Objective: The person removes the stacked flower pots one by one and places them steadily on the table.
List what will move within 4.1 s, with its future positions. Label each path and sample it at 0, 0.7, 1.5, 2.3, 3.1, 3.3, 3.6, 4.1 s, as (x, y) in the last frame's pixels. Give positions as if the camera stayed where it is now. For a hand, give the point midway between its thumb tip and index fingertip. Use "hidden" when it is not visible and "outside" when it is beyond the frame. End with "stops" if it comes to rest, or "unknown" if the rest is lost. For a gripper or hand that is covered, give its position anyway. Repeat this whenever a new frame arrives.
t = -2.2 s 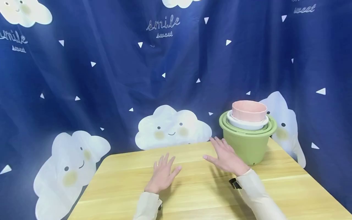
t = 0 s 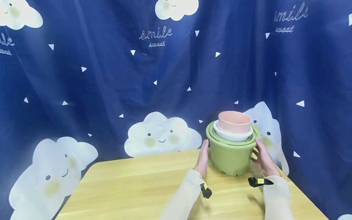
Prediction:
stack of green flower pots: (232, 152) (230, 152) (216, 157) (204, 164) (202, 167) stops
pink flower pot: (234, 122) (232, 122) (218, 126) (205, 132) stops
left hand: (206, 140) (210, 138) (194, 143) (181, 149) (177, 151) stops
right hand: (256, 137) (253, 139) (237, 143) (227, 150) (226, 144) (229, 143) (226, 141) (224, 137)

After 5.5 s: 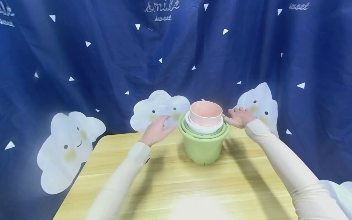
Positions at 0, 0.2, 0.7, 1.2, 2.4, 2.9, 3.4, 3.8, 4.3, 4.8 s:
pink flower pot: (206, 114) (206, 114) (206, 114) (206, 114) (206, 114) (206, 112) (203, 107) (202, 105) (188, 99) (172, 102)
left hand: (172, 121) (176, 115) (196, 115) (199, 124) (196, 122) (194, 117) (192, 111) (189, 110) (178, 106) (164, 109)

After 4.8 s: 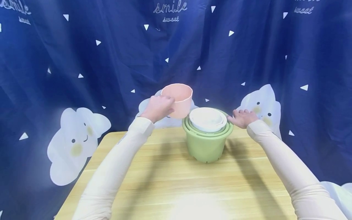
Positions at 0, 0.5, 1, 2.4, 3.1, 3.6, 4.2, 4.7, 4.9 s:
pink flower pot: (178, 101) (165, 107) (158, 113) (144, 135) (143, 135) (144, 135) (146, 134) stops
left hand: (170, 106) (159, 112) (152, 118) (140, 141) stops

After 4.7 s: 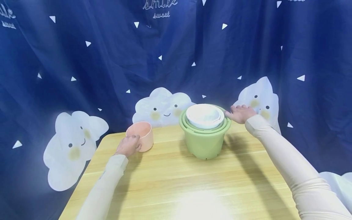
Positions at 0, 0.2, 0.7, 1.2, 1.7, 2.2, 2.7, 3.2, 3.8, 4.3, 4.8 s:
left hand: (136, 144) (136, 144) (138, 145) (144, 131) (163, 115) (192, 118) (200, 126) stops

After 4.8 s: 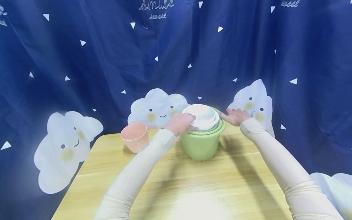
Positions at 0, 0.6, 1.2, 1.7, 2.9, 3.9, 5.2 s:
small white flower pot: (199, 115) (200, 115) (199, 110) (199, 109) (195, 104) (184, 97) (159, 116)
left hand: (194, 127) (192, 125) (189, 120) (186, 118) (185, 114) (174, 109) (154, 124)

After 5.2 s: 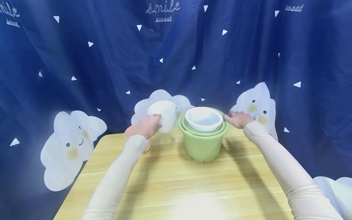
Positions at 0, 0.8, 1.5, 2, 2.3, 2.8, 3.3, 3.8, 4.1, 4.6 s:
small white flower pot: (163, 116) (164, 128) (166, 131) stops
left hand: (158, 124) (161, 135) (162, 139) (162, 140) (162, 140) (163, 136) (168, 122) (189, 122) (198, 127) (200, 132)

